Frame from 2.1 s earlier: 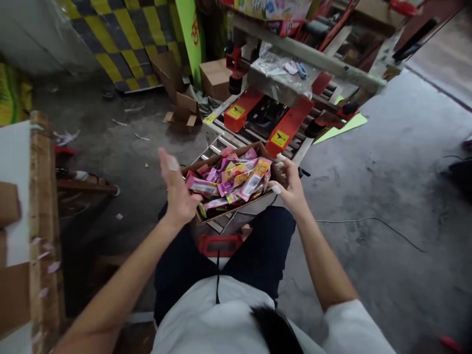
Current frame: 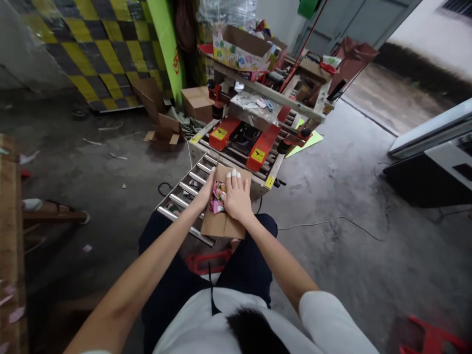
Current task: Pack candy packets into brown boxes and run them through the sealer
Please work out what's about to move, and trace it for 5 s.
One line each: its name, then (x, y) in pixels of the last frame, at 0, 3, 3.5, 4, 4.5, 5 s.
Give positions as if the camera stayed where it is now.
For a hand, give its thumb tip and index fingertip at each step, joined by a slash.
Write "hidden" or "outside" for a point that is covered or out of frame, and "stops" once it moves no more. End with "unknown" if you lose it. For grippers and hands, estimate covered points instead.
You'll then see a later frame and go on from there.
brown cardboard box of candy packets: hidden (194, 203) (214, 186) (212, 191) (212, 189) (222, 193)
left hand: (207, 171)/(211, 162) (181, 202)/(178, 197) (218, 207)/(229, 187) (222, 204)/(228, 187) (220, 204)/(228, 181) (230, 187)/(226, 174)
right hand: (222, 188)/(228, 171) (224, 193)/(240, 202) (231, 191)/(236, 194) (239, 217)/(229, 204) (226, 193)/(237, 193) (238, 184)/(243, 170)

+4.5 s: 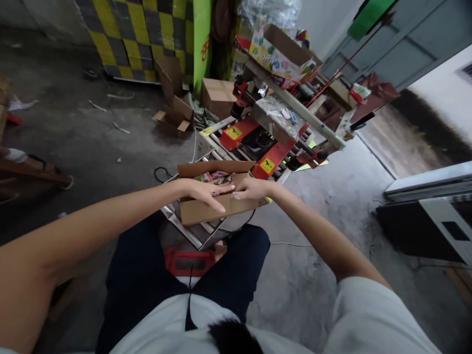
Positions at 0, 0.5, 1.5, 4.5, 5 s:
brown cardboard box of candy packets: (218, 194) (226, 198) (230, 196) hidden hidden
brown cardboard box of candy packets: hidden hidden hidden (211, 191) (223, 189)
left hand: (221, 211)/(233, 188) (234, 194)/(233, 180) (233, 189)/(241, 180) (254, 214)/(256, 203) (199, 202)/(212, 166)
right hand: (229, 200)/(240, 203) (243, 193)/(251, 180) (238, 194)/(246, 180) (247, 195)/(250, 198) (255, 195)/(259, 192)

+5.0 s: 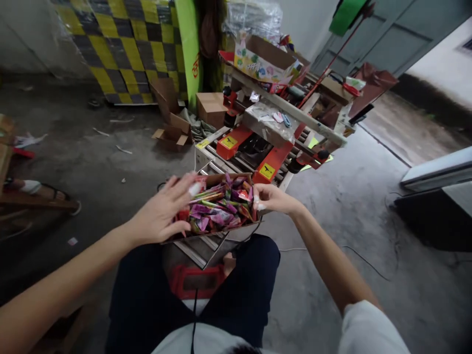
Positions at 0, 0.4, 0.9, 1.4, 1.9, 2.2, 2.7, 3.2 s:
brown cardboard box of candy packets: (218, 205) (212, 214) (210, 204) (222, 209) (220, 214) stops
left hand: (192, 222)/(201, 182) (223, 225)/(229, 201) (215, 224)/(226, 196) (236, 206)/(226, 188) (203, 167)/(208, 162) (217, 185)/(219, 172) (222, 188)/(225, 175) (221, 189)/(222, 175)

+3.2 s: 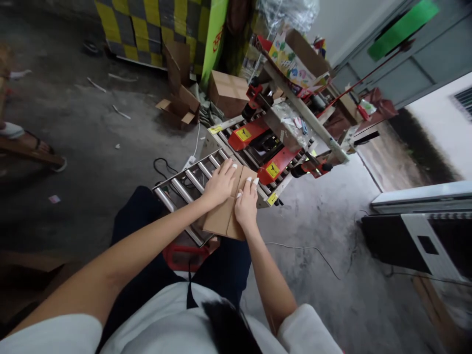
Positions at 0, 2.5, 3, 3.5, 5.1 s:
brown cardboard box of candy packets: hidden hidden (211, 215) (232, 200) (222, 194)

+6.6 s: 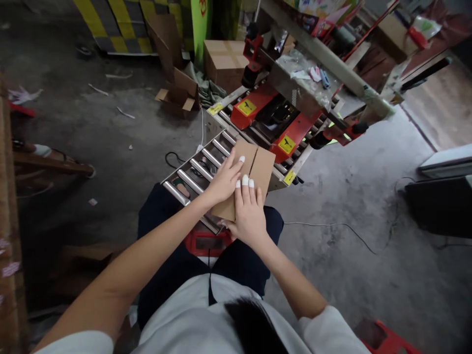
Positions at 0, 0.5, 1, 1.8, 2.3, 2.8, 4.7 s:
brown cardboard box of candy packets: hidden hidden hidden hidden (82, 297) (233, 187) (233, 190)
left hand: (236, 171)/(243, 156) (35, 255)/(9, 240) unknown

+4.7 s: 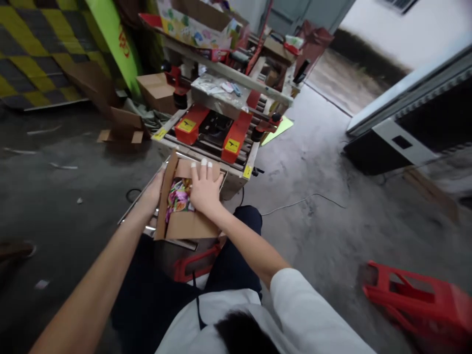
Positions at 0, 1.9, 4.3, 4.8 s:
brown cardboard box of candy packets: hidden hidden (157, 202) (171, 206)
right hand: (194, 183)/(194, 162) (161, 209)/(164, 190) unknown

